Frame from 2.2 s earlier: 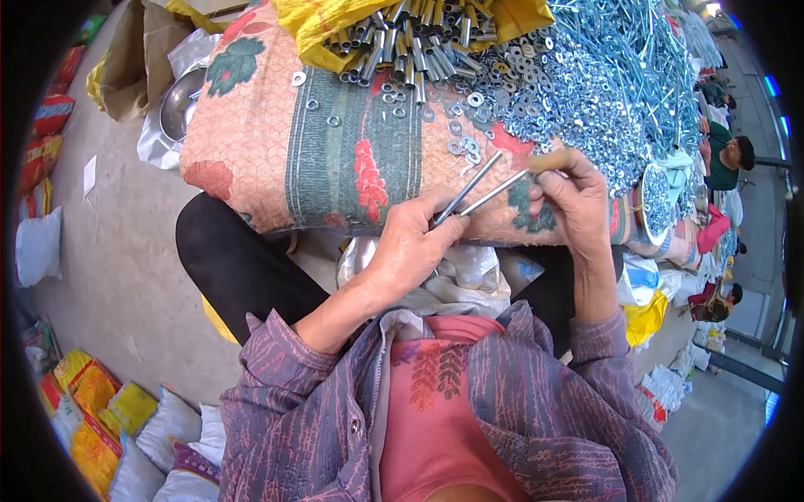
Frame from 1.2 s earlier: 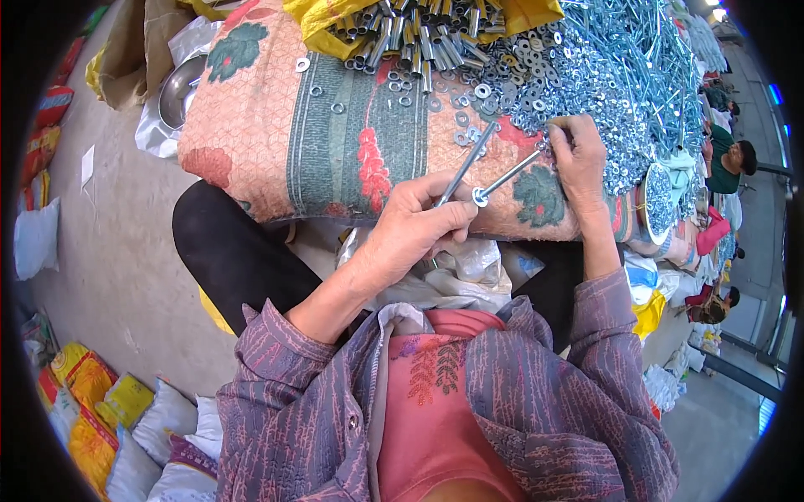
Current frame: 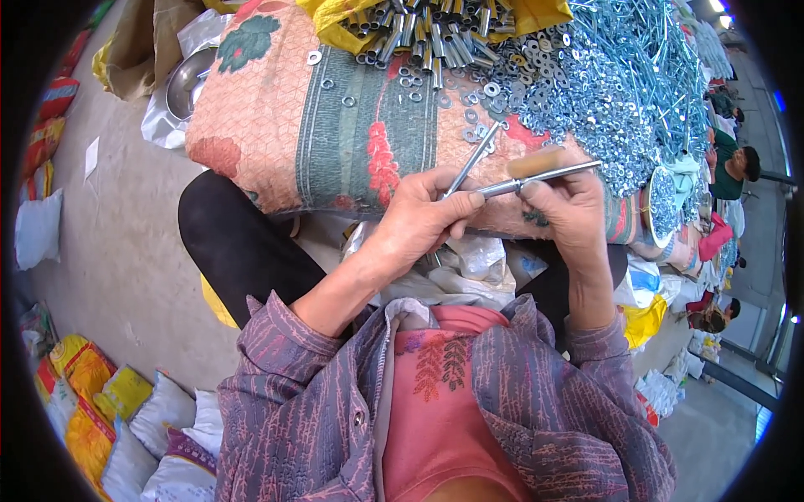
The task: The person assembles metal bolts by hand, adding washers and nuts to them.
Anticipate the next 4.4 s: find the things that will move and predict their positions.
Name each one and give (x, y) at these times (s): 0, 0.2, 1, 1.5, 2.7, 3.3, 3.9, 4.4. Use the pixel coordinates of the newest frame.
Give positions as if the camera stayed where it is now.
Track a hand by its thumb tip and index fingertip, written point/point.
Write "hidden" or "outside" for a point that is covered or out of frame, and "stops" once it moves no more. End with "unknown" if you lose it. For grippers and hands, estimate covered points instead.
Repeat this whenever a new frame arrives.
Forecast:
long steel bolt with sleeve: (534, 179) (530, 173) (524, 165) (526, 171) hidden hidden hidden hidden
long steel bolt with sleeve: (470, 163) (470, 163) (448, 146) (457, 157) (453, 129) (471, 137) (487, 160) (487, 161)
small steel nut: (518, 184) (510, 180) (511, 167) (507, 177) hidden hidden hidden hidden
flat steel washer: (514, 186) (506, 182) (506, 168) (502, 180) hidden hidden hidden hidden
left hand: (484, 198)/(486, 197) (486, 193)/(483, 196) (471, 180)/(466, 184) (476, 189)/(470, 195) (447, 161)/(459, 175) (451, 166)/(468, 177) (466, 186)/(473, 199) (467, 185)/(476, 195)
right hand: (532, 184)/(527, 166) (518, 183)/(514, 165) (543, 172)/(532, 147) (548, 168)/(528, 138) (530, 135)/(519, 115) (518, 135)/(520, 128) (539, 150)/(535, 142) (550, 164)/(550, 156)

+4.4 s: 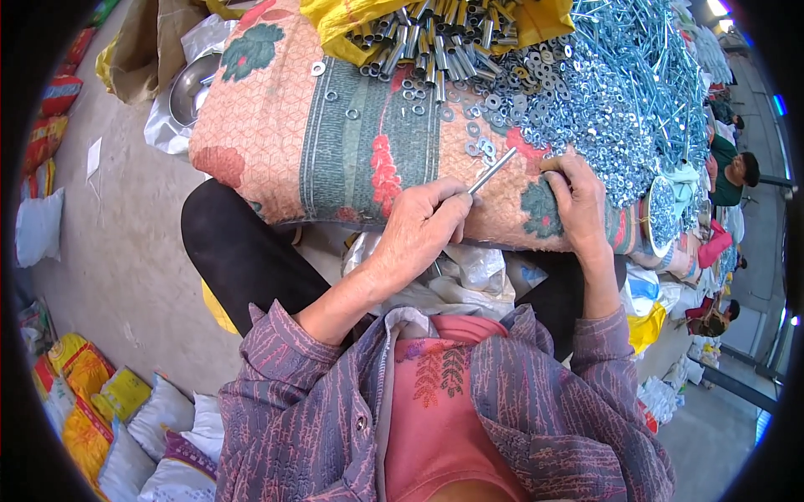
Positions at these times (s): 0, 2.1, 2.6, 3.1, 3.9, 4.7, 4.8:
long steel bolt with sleeve: (489, 174) (508, 201) (511, 212) (532, 195) (537, 201) (520, 179) (528, 206)
flat steel washer: hidden (541, 180) (537, 191) (498, 212) (501, 213) (487, 195) (503, 215)
left hand: (468, 198)/(477, 207) (486, 220)/(481, 233) (491, 230)/(491, 237) (489, 211)/(499, 219) (494, 212)/(493, 242) (480, 201)/(481, 229) (485, 212)/(484, 240)
right hand: (551, 176)/(550, 168) (552, 173)/(551, 170) (535, 188)/(543, 170) (525, 192)/(523, 180) (529, 201)/(526, 171) (547, 183)/(520, 164) (541, 189)/(516, 172)

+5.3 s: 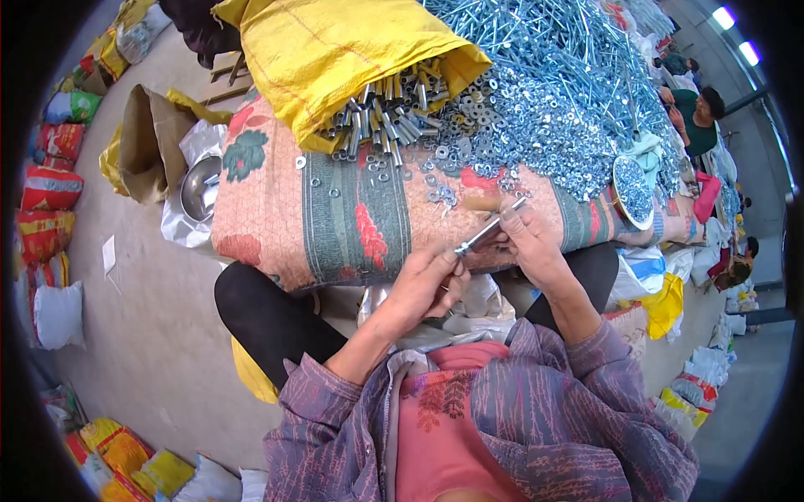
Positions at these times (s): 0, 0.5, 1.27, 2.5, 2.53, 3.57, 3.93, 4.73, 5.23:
long steel bolt with sleeve: (485, 231) (485, 212) hidden hidden hidden hidden hidden hidden hidden
flat steel washer: (460, 251) (459, 233) hidden hidden hidden hidden hidden hidden hidden
bunch of long steel bolts: hidden hidden hidden hidden hidden hidden hidden (574, 57) (486, 112)
left hand: (449, 244)/(455, 268) (449, 229)/(455, 254) (421, 229)/(412, 238) (391, 181)/(391, 200) (391, 181)/(391, 199) (405, 188)/(400, 202) (404, 183)/(397, 200) (399, 169)/(398, 190) (397, 165)/(395, 160)
right hand: (510, 204)/(480, 203) (483, 216)/(468, 210) (553, 159)/(546, 159) (522, 49)/(540, 54) (523, 48)/(540, 53) (553, 69)/(552, 61) (561, 69)/(557, 57) (562, 60)/(558, 72) (494, 135)/(484, 142)

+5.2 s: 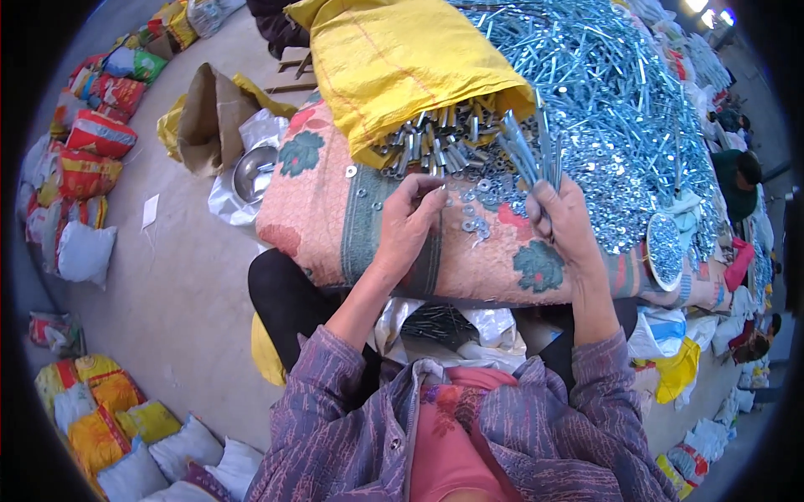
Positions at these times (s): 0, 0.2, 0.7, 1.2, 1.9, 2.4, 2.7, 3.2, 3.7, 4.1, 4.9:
bunch of long steel bolts: (534, 157) (498, 190) (476, 200) (485, 205) (508, 199) (539, 200) (523, 213) (514, 222) (498, 237) (533, 200) (505, 217)
bunch of steel bolts with tube sleeves: hidden hidden hidden hidden hidden hidden hidden (445, 185) (454, 215) (473, 231) (454, 164)
left hand: (444, 194)/(443, 188) (467, 175)/(465, 161) (452, 176)/(447, 175) (459, 176)/(449, 178) (501, 271)/(507, 260) (469, 192)/(491, 195) (411, 166)/(397, 158) (450, 198)/(448, 183) (466, 217)/(459, 207) (507, 241)/(495, 247) (447, 186)/(430, 180)
right hand: (538, 180)/(529, 185) (502, 222)/(493, 217) (497, 222)/(491, 225) (513, 224)/(510, 232) (511, 200)/(481, 206) (532, 201)/(515, 198) (520, 215)/(499, 221) (496, 235)/(484, 235) (485, 254)/(481, 260) (526, 199)/(507, 204) (494, 234)/(489, 223)

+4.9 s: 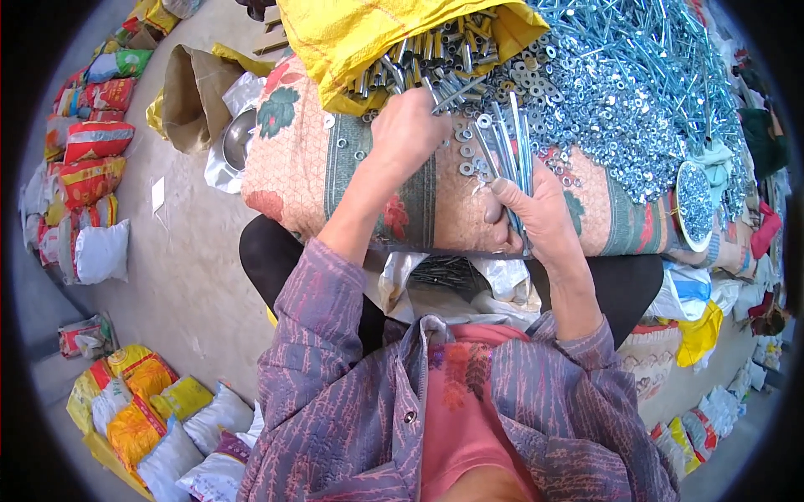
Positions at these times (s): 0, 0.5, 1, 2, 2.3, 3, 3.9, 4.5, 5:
bunch of long steel bolts: (510, 157) (497, 156) (496, 158) (542, 142) (519, 131) (493, 152) (545, 124) (507, 128) (489, 140)
bunch of steel bolts with tube sleeves: (450, 98) (408, 103) (413, 108) (409, 113) (433, 96) (396, 112) (437, 128) (416, 62) (405, 107)
left hand: (444, 124)/(424, 118) (447, 123)/(444, 130) (446, 138)/(443, 139) (411, 86)/(429, 103) (407, 108)/(403, 96) (426, 105)/(424, 118) (466, 123)/(476, 144) (416, 92)/(405, 92) (417, 112)/(432, 116)
right hand: (496, 178)/(493, 164) (487, 183)/(484, 167) (487, 183)/(482, 170) (554, 119)/(532, 124) (514, 128)/(499, 134) (481, 166)/(475, 157) (555, 108)/(527, 119) (493, 135)/(482, 128) (473, 155)/(464, 134)

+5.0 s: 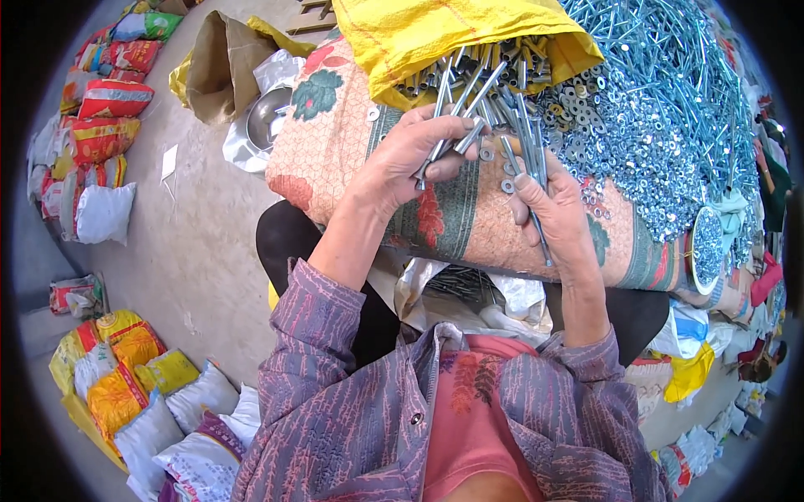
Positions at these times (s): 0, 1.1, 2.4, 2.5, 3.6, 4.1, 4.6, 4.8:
bunch of long steel bolts: (533, 161) (520, 154) (530, 153) (530, 154) (521, 142) (595, 129) (583, 142) (573, 146)
bunch of steel bolts with tube sleeves: (455, 113) (451, 131) (439, 120) (441, 121) (473, 143) (461, 149) (515, 113) (526, 113)
left hand: (468, 120)/(480, 127) (487, 141)/(476, 140) (459, 135)/(471, 139) (461, 138)/(474, 143) (503, 153)/(496, 160) (477, 136)/(486, 146) (484, 125)/(483, 113) (489, 110)/(488, 104)
right hand: (517, 174)/(507, 150) (509, 153)/(501, 165) (518, 180)/(516, 176) (519, 180)/(517, 177) (514, 163)/(502, 171) (582, 137)/(556, 143) (575, 156)/(556, 164) (568, 160)/(548, 164)

